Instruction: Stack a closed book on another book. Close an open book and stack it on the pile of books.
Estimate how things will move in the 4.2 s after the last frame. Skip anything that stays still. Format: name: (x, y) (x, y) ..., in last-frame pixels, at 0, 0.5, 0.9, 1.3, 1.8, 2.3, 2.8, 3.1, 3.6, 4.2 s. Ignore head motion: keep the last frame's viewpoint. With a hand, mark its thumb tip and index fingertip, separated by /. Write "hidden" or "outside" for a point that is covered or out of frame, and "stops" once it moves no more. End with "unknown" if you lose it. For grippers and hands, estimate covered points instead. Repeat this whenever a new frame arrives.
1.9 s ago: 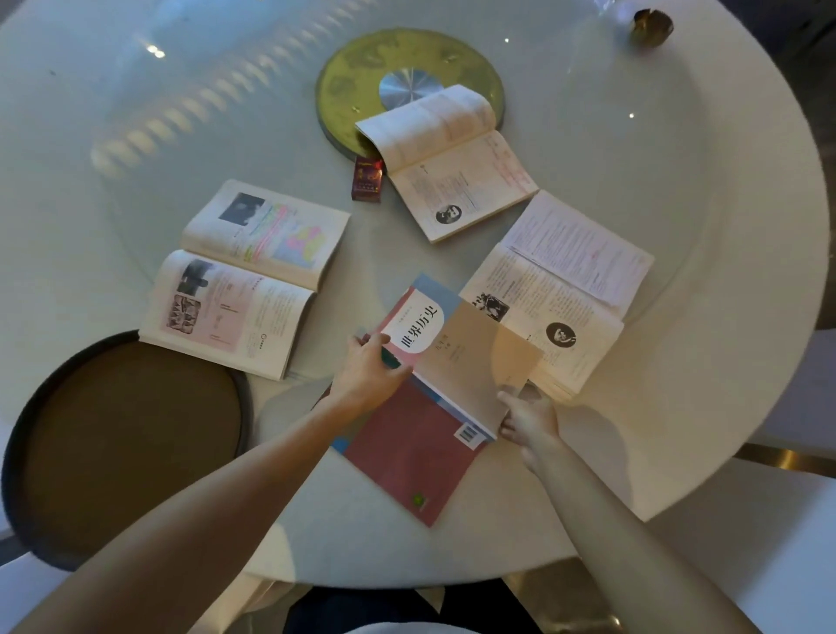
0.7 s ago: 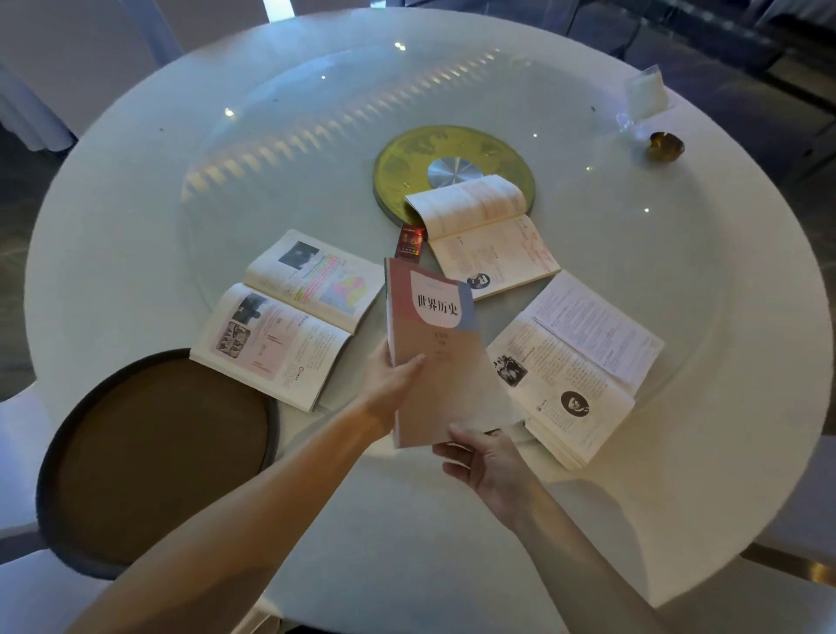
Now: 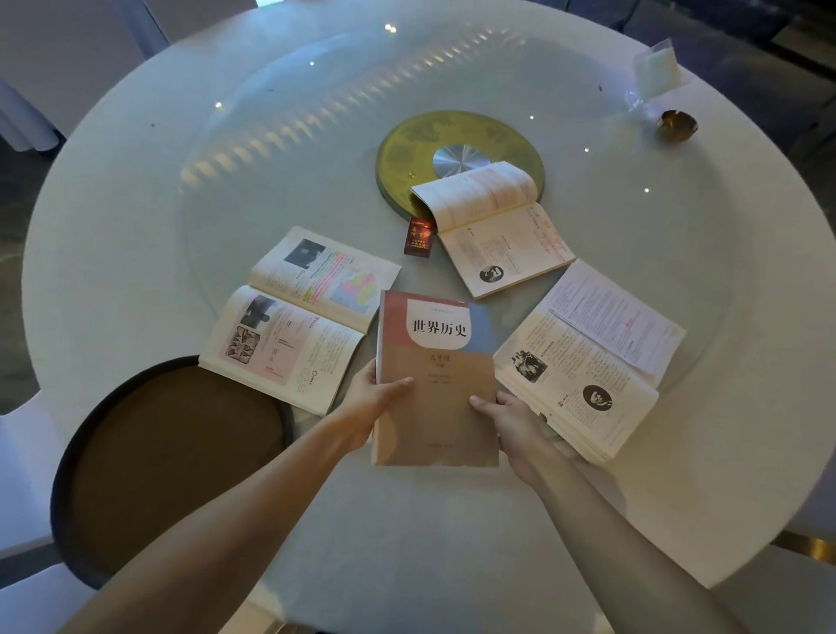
tan world history book with red and blue top: (436, 379) (428, 395) stops
world history textbook with ship cover: (590, 356) (590, 356) (590, 356) (590, 356) (586, 358) (580, 362) (575, 383) (582, 366) (575, 359) (569, 360)
left hand: (414, 382)/(407, 364) (385, 403)/(388, 396) (389, 411)/(384, 397) (451, 386)/(439, 364) (546, 352)/(515, 326) (529, 346)/(521, 352) (514, 365)/(509, 367) (530, 316)/(532, 336) (532, 357)/(528, 366) (549, 359)/(541, 358)
right hand: (472, 400)/(466, 394) (469, 413)/(468, 428) (467, 417)/(471, 432) (526, 410)/(531, 409) (626, 418)/(642, 429) (628, 439)/(630, 444) (660, 447)/(668, 445) (686, 394)/(675, 393) (660, 354)/(660, 356) (634, 365)/(633, 364)

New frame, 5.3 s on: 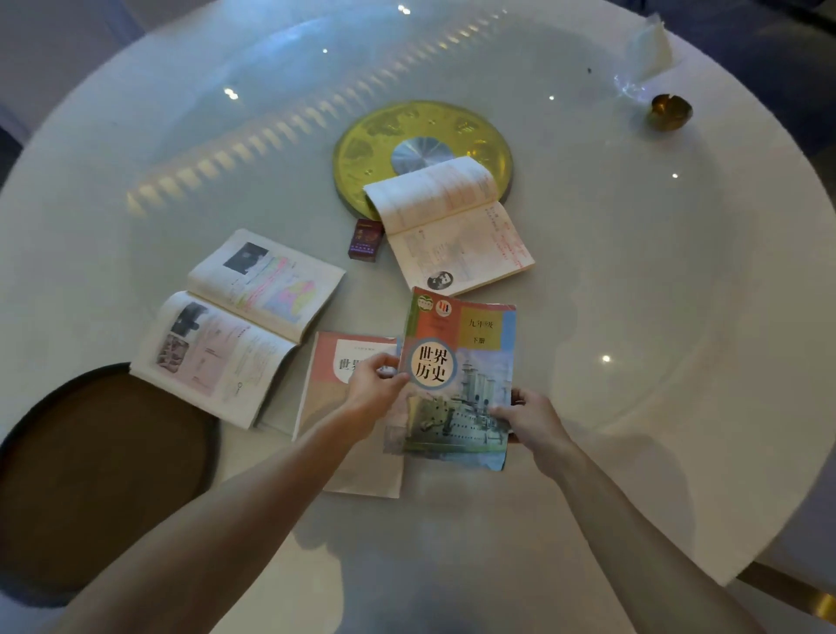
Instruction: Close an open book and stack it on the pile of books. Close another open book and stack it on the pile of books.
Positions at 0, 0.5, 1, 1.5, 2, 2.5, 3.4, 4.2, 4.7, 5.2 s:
world history textbook with ship cover: (457, 380) (360, 407) (355, 412) (364, 401) stops
Chinese history textbook with horse chariot cover: (239, 323) (239, 323) (239, 323) (239, 323) (243, 321) (247, 338) (256, 332) (234, 314) (272, 316) (327, 370)
left hand: (403, 374)/(400, 370) (310, 409)/(311, 397) (309, 418)/(319, 394) (318, 394)/(316, 377) (193, 325)/(175, 311) (157, 344)/(154, 354) (171, 327)/(175, 332) (165, 297)/(164, 311) (212, 306)/(203, 309) (266, 351)/(264, 338)
right hand: (489, 411)/(484, 406) (398, 429)/(402, 430) (406, 424)/(408, 431) (416, 410)/(422, 411) (280, 363)/(299, 358) (275, 386)/(273, 388) (289, 315)/(302, 317) (269, 354)/(270, 335) (308, 335)/(297, 320) (389, 367)/(377, 366)

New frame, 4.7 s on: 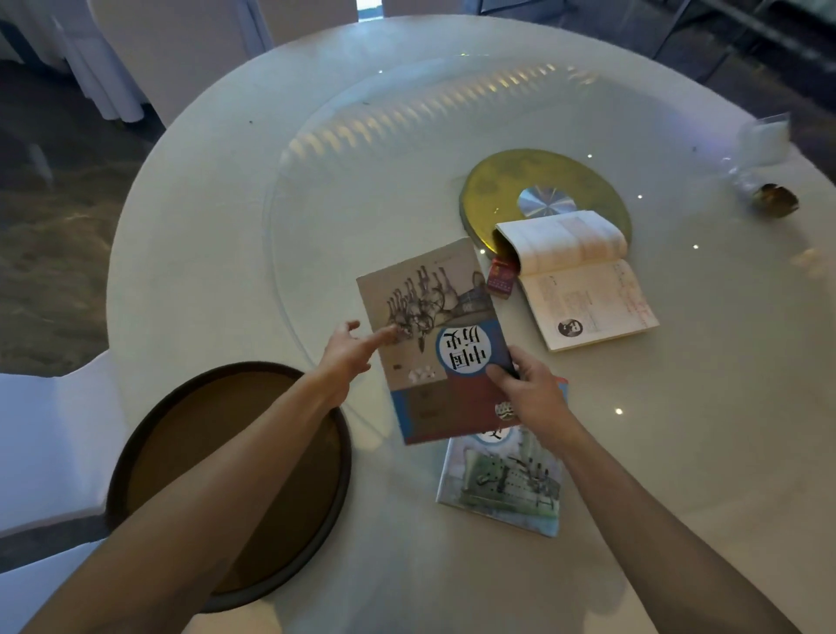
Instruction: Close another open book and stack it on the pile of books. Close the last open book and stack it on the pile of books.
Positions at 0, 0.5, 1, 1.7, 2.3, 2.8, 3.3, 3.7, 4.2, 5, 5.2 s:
Chinese history textbook with horse chariot cover: (438, 342) (494, 407) (517, 399) (517, 448) (509, 439) stops
Chinese history textbook with golden relief cover: (573, 275) (573, 275) (573, 275) (573, 275) (573, 275) (573, 275) (573, 275) (573, 275) (573, 278) (609, 323) (615, 351)
left hand: (398, 327)/(364, 324) (442, 379)/(437, 365) (503, 414)/(485, 390) (449, 436)/(441, 426) (462, 442)/(458, 429) (469, 437)/(469, 430) (490, 390)/(483, 383) (550, 318)/(543, 323) (557, 319)/(539, 325) (567, 349)/(550, 345) (574, 377)/(555, 374)
right hand: (488, 370)/(481, 354) (576, 416)/(555, 411) (560, 438)/(538, 420) (576, 437)/(564, 430) (554, 443)/(543, 437) (551, 442)/(543, 451) (566, 424)/(559, 436) (636, 341)/(638, 335) (644, 325)/(649, 323) (686, 383)/(688, 377) (701, 416)/(699, 406)

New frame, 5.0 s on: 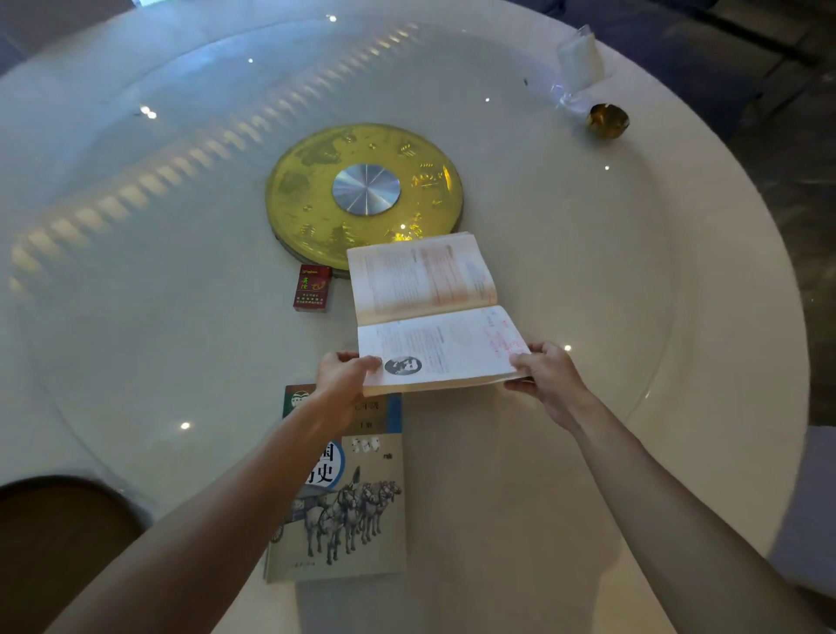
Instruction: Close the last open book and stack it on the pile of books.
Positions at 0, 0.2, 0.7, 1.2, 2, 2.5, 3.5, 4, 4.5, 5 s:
Chinese history textbook with golden relief cover: (431, 314) (434, 348) (454, 351) (451, 336) (460, 333) (472, 293) (346, 468) (336, 481) (337, 479) (346, 445)
left hand: (380, 361)/(365, 360) (382, 396)/(368, 396) (373, 351)/(374, 356) (416, 336)/(393, 315) (449, 379)/(449, 359) (415, 305)/(424, 295) (300, 459)/(298, 434) (286, 487)/(286, 448) (283, 493)/(287, 497) (295, 458)/(300, 462)
right hand: (514, 361)/(516, 353) (525, 399)/(526, 385) (547, 361)/(537, 360) (510, 323)/(509, 308) (522, 339)/(517, 336) (509, 317)/(534, 312) (398, 466)/(392, 471) (393, 484)/(400, 483) (397, 494)/(406, 519) (405, 459)/(415, 487)

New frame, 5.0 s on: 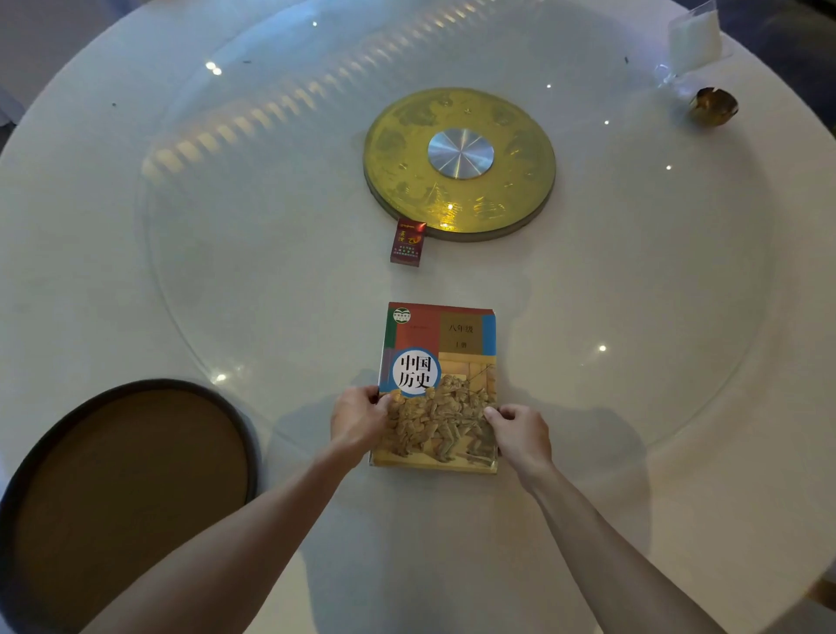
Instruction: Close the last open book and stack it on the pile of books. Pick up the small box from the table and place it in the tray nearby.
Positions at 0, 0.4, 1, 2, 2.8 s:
small red box: (408, 242) (408, 242) (408, 242) (203, 371) (154, 478)
left hand: (390, 393)/(391, 398) (383, 324)/(375, 325) (395, 253)/(393, 246) (184, 392)/(178, 384) (137, 500)/(132, 496)
right hand: (489, 408)/(495, 436) (497, 317)/(504, 315) (426, 256)/(419, 252) (215, 389)/(219, 377) (151, 487)/(167, 466)

